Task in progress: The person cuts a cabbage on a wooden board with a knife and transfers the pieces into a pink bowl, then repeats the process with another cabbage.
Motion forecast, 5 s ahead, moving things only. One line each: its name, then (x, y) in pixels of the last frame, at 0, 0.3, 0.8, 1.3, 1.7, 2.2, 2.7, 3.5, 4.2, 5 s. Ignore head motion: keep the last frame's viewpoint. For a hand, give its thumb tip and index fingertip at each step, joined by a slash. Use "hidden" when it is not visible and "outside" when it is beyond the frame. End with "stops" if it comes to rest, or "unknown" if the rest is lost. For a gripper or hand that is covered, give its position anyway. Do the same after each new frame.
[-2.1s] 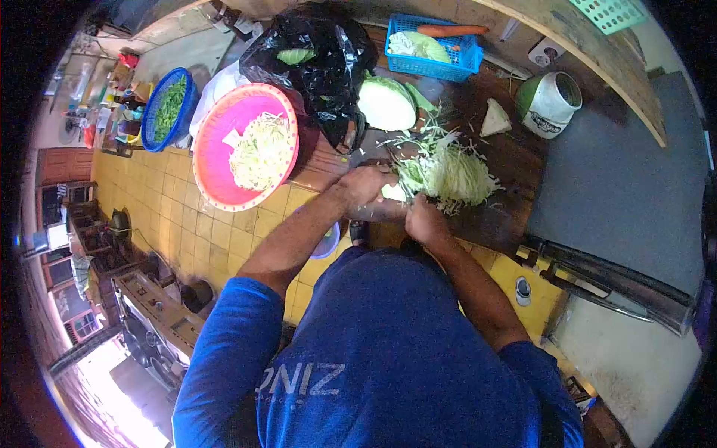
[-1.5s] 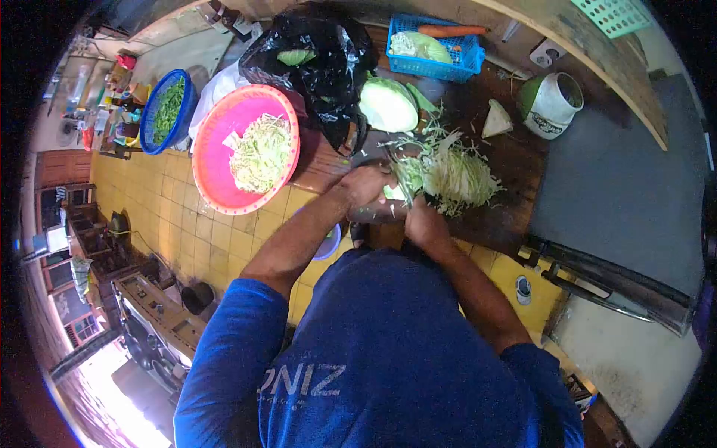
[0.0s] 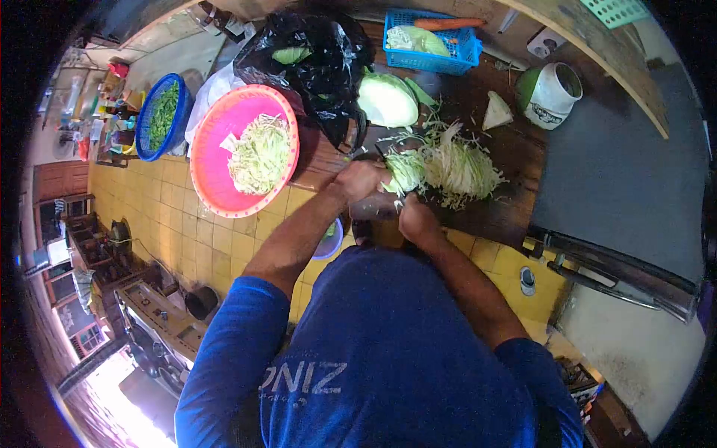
kitchen knife: (391, 176) (388, 175) (386, 176) (379, 181) (386, 186) (387, 183) (419, 177) (471, 169) (468, 160) (493, 174)
shredded cabbage pile: (441, 169) (441, 168) (439, 167) (435, 165) (433, 165) (437, 166) (449, 175) (449, 175) (453, 187) (464, 190)
left hand: (378, 184)/(385, 180) (379, 183)/(384, 179) (375, 182)/(381, 180) (367, 180)/(371, 178) (364, 191)/(368, 176) (373, 205)/(375, 187) (387, 167)/(385, 153) (454, 128)/(445, 117) (434, 165)/(434, 155) (463, 156)/(462, 149)
right hand: (405, 206)/(410, 200) (403, 204)/(409, 197) (399, 206)/(405, 196) (391, 206)/(399, 196) (397, 207)/(405, 199) (401, 205)/(410, 203) (486, 198)/(493, 186) (498, 184)/(495, 173) (499, 185)/(495, 178) (519, 199)/(519, 188)

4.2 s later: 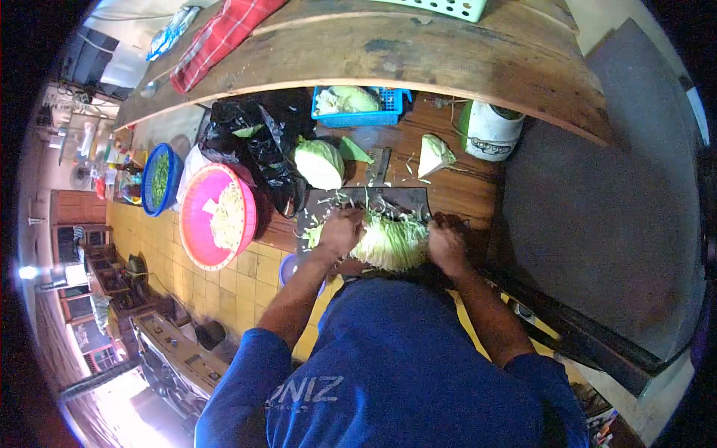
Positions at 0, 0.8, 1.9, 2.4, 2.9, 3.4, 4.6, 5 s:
kitchen knife: (401, 212) (422, 225) (409, 225) (411, 220) (368, 199) (330, 210) (340, 273) (426, 239)
pink plastic bowl: (217, 216) (217, 216) (217, 216) (215, 215) (232, 297) (330, 285) (348, 283) (357, 280)
shredded cabbage pile: (384, 241) (389, 244) (364, 236) (364, 236) (364, 236) (361, 236) (366, 280) (381, 267)
left hand: (362, 223)/(364, 212) (373, 216)/(374, 208) (349, 259)/(349, 258) (219, 250)/(236, 246) (249, 336)/(249, 328) (331, 320)/(330, 313) (339, 311)/(342, 304) (344, 309)/(348, 303)
right hand: (435, 233)/(433, 226) (454, 247)/(454, 234) (413, 262)/(421, 258) (427, 248)/(431, 233) (387, 213)/(381, 198) (355, 214)/(347, 208) (373, 258)/(360, 254) (439, 255)/(444, 240)

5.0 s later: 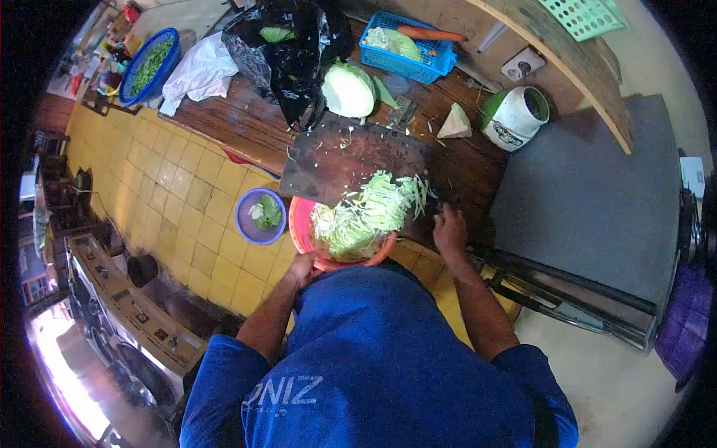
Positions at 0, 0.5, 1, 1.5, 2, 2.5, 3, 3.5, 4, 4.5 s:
kitchen knife: (431, 196) (371, 200) (370, 161) (338, 188) (341, 203) (374, 239) (369, 170) (368, 174) hidden hidden
pink plastic bowl: (342, 224) (334, 224) (324, 224) (314, 224) (315, 225) (330, 227) (286, 234) (197, 193) (215, 105) (218, 106)
shredded cabbage pile: (370, 216) (341, 231) (332, 229) (323, 230) (325, 230) (336, 231) (298, 233) (203, 191) (224, 106) (227, 106)
left hand: (321, 253)/(325, 248) (315, 254)/(319, 249) (309, 257)/(313, 252) (310, 260)/(313, 253) (309, 259)/(312, 252) (317, 255)/(321, 247) (292, 268)/(300, 262) (217, 232)/(224, 218) (211, 142)/(223, 138) (366, 116)/(365, 104)
right hand: (440, 214)/(448, 201) (392, 226)/(391, 209) (387, 188)/(389, 172) (368, 206)/(362, 191) (370, 202)/(361, 192) (392, 249)/(391, 233) (389, 199)/(390, 183) (388, 200)/(390, 186) (387, 199)/(398, 184) (388, 205)/(399, 194)

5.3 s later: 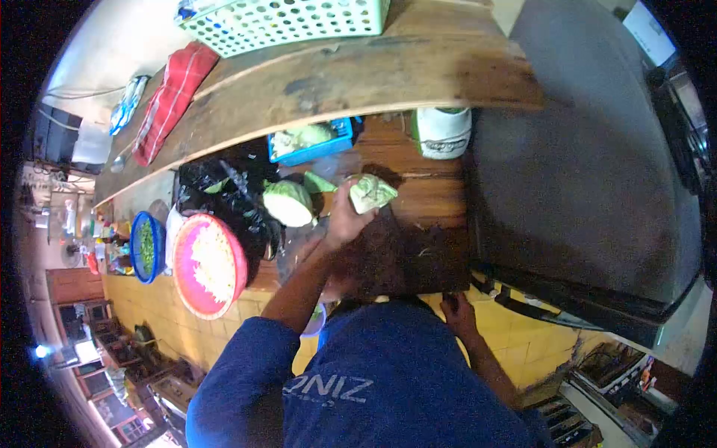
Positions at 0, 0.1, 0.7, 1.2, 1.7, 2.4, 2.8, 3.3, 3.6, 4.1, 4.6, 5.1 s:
kitchen knife: hidden (436, 251) (353, 254) (374, 255) (350, 259) (347, 263) (355, 263) (359, 238) (361, 233) (294, 277) (376, 232) (342, 227)
small cabbage wedge: (371, 194) (350, 224) (325, 240) (335, 254) (330, 255) (333, 254) (328, 254) (327, 256) (322, 256) (322, 256) (321, 256) (317, 248)
cabbage core piece: hidden hidden hidden hidden hidden hidden (355, 260) (360, 269) (359, 274) (265, 336) (267, 326) hidden
left hand: (374, 206)/(357, 179) (356, 234)/(336, 210) (329, 261)/(315, 238) (332, 261)/(327, 236) (332, 264)/(324, 244) (332, 265)/(318, 249) (330, 262)/(314, 247) (326, 266)/(313, 248) (318, 294)/(304, 277) (269, 332)/(267, 326) (310, 272)/(299, 260) (312, 261)/(298, 243)
right hand: (440, 302)/(449, 293) (437, 293)/(443, 286) (369, 287)/(376, 278) (377, 292)/(386, 282) (352, 292)/(363, 277) (349, 287)/(357, 281) (372, 297)/(380, 290) (366, 272)/(375, 256) (364, 268)/(370, 251) (309, 310)/(308, 294) (366, 274)/(373, 262) (331, 255)/(335, 253)

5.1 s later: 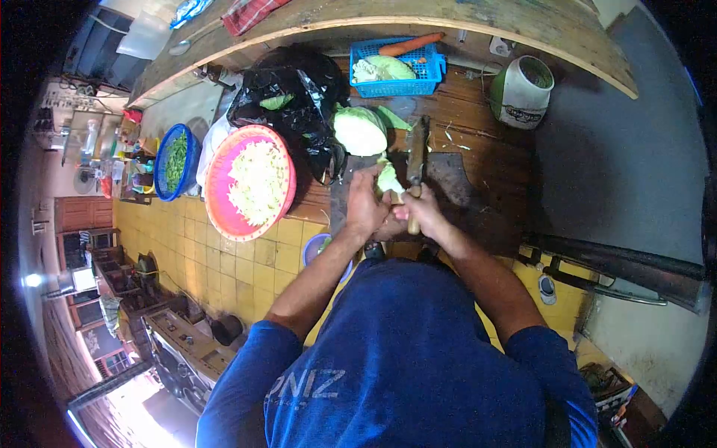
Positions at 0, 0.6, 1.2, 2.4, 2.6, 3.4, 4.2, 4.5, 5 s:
kitchen knife: (417, 164) (447, 175) (423, 202) (425, 201) (424, 198) (420, 201) (418, 198) (414, 191) (413, 186)
small cabbage wedge: (388, 179) (395, 188) (404, 205) (408, 196) stops
left hand: (387, 188)/(379, 164) (392, 196)/(393, 174) (395, 203)/(406, 183) (394, 196)/(401, 175) (394, 197)/(400, 178) (388, 189)/(389, 169) (390, 200)/(404, 181) stops
right hand: (402, 189)/(405, 188) (429, 201)/(435, 195) (427, 236)/(436, 226) (430, 228)/(438, 223) (427, 221)/(436, 218) (424, 239)/(434, 238) (417, 223)/(427, 219) (411, 217)/(421, 211) (410, 212)/(422, 203)

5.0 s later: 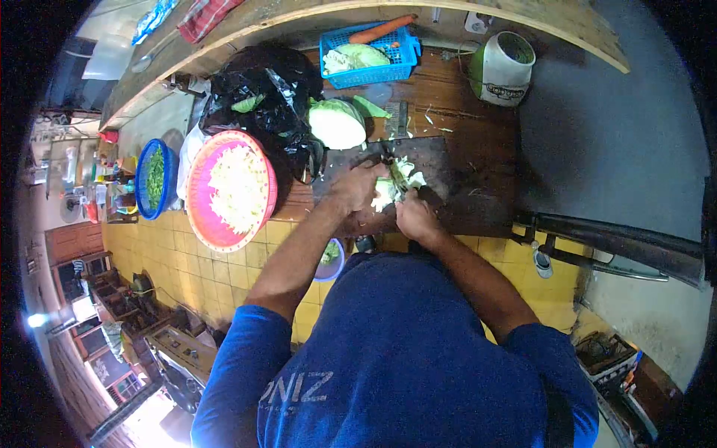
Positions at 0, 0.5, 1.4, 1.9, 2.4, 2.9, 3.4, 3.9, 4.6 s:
kitchen knife: (397, 176) (396, 180) (392, 178) (390, 181) (390, 186) (388, 187) (388, 185) stops
left hand: (375, 192)/(384, 170) (373, 191)/(379, 173) (373, 191)/(373, 174) stops
right hand: (396, 202)/(408, 192) (396, 207)/(405, 200) (396, 211)/(410, 203) (393, 211)/(403, 204) (392, 213)/(403, 205) (394, 216)/(403, 203) (392, 213)/(401, 202) (389, 215)/(400, 205) (395, 208)/(406, 198)

